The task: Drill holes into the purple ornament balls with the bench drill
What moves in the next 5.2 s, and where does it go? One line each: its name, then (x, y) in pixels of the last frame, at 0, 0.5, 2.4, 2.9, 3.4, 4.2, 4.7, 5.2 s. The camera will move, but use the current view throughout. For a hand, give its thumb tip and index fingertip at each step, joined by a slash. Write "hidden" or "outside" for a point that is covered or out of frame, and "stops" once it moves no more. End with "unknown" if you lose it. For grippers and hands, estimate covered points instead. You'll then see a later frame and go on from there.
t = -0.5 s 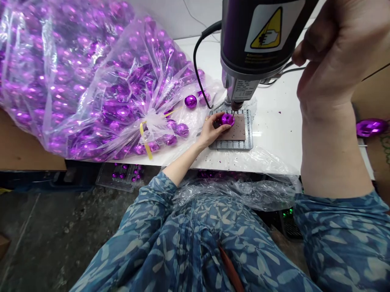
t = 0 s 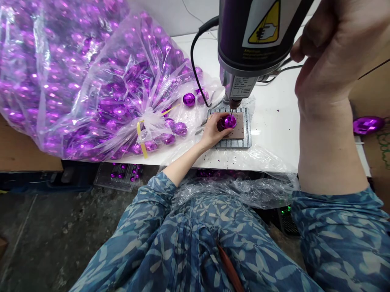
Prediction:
purple ornament ball: (189, 100) (189, 100) (189, 100) (190, 98) (200, 116) (223, 116) (227, 119) (230, 121)
left hand: (233, 128)/(229, 114) (234, 130)/(229, 115) (217, 191)/(218, 179) (190, 106)/(193, 97) (198, 113)/(201, 108) (225, 121)/(222, 108) (230, 127)/(228, 112) (234, 127)/(231, 115)

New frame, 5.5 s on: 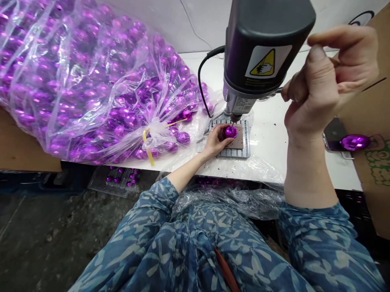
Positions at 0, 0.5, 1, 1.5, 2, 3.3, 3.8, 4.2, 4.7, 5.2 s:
purple ornament ball: (230, 132) (231, 132) (230, 132) (227, 134) (218, 151) hidden hidden hidden hidden hidden
purple ornament ball: (187, 116) (187, 116) (187, 116) (187, 116) (187, 116) (187, 116) (191, 110) (193, 113) (201, 126) (218, 129)
drill feed lever with red knob: (282, 90) (278, 97) (275, 103) (288, 80) (287, 80) (288, 79) (287, 80) (288, 81) (288, 79) (286, 81)
left hand: (235, 138)/(230, 127) (235, 139)/(230, 127) (234, 139)/(229, 127) (233, 140)/(226, 129) (223, 162)/(213, 144) (216, 197)/(219, 192) (187, 119)/(194, 114) (194, 117)/(198, 113) (198, 115)/(205, 121) (220, 130)/(217, 123)
right hand: (320, 47)/(306, 45) (305, 86)/(300, 80) (286, 112)/(283, 107) (304, 21)/(319, 3) (304, 15)/(308, 4) (308, 16)/(315, 6) (312, 16)/(319, 13) (314, 18)/(319, 14) (314, 18)/(320, 13) (312, 16)/(315, 14)

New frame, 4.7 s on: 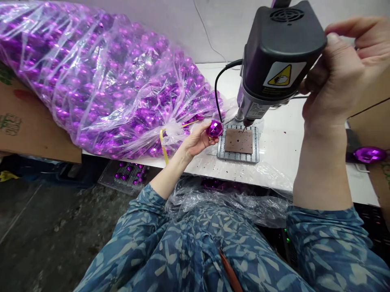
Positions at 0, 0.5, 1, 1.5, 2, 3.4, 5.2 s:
purple ornament ball: (214, 129) (229, 134) (236, 133) (240, 136) (241, 138) (240, 138) hidden
drill feed lever with red knob: (302, 90) (299, 92) (299, 93) (299, 94) (299, 94) (290, 106) (301, 94)
left hand: (212, 119)/(218, 125) (231, 134)/(228, 128) (238, 137)/(235, 127) (240, 145)/(239, 131) (243, 144)/(240, 131) (243, 145)/(240, 132) (216, 193)/(217, 187)
right hand: (326, 42)/(332, 38) (325, 40)/(327, 39) (320, 32)/(322, 37) (321, 38)/(327, 38) (320, 37)/(325, 38) (314, 99)/(310, 97) (318, 45)/(326, 38)

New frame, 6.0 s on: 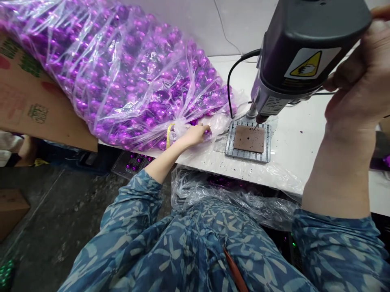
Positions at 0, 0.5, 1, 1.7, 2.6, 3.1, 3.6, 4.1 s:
purple ornament ball: (206, 132) (207, 121) (227, 129) (246, 131) (252, 134) stops
drill feed lever with red knob: (325, 88) (323, 89) (322, 89) (320, 90) (321, 90) (314, 97) (309, 102) (308, 105)
left hand: (203, 135)/(209, 132) (208, 130)/(213, 121) (222, 120)/(231, 128) (247, 133)/(238, 127) (252, 142)/(250, 129) stops
right hand: (353, 25)/(357, 18) (358, 28)/(367, 20) unknown

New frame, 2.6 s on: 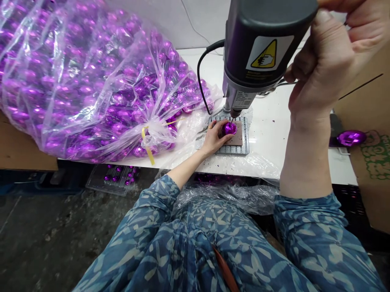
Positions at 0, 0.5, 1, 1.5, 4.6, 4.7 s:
drill feed lever with red knob: (284, 79) (278, 87) (274, 93) (274, 95) (285, 77) (284, 78)
left hand: (231, 135)/(228, 122) (232, 136)/(227, 123) (232, 136)/(228, 123) (233, 136)/(228, 124) (210, 124)/(210, 125) (213, 124)/(210, 123)
right hand: (314, 12)/(307, 13) (314, 48)/(305, 47) (305, 76)/(299, 75) (295, 97)/(293, 95) (310, 3)/(315, 4) (308, 6)/(314, 6)

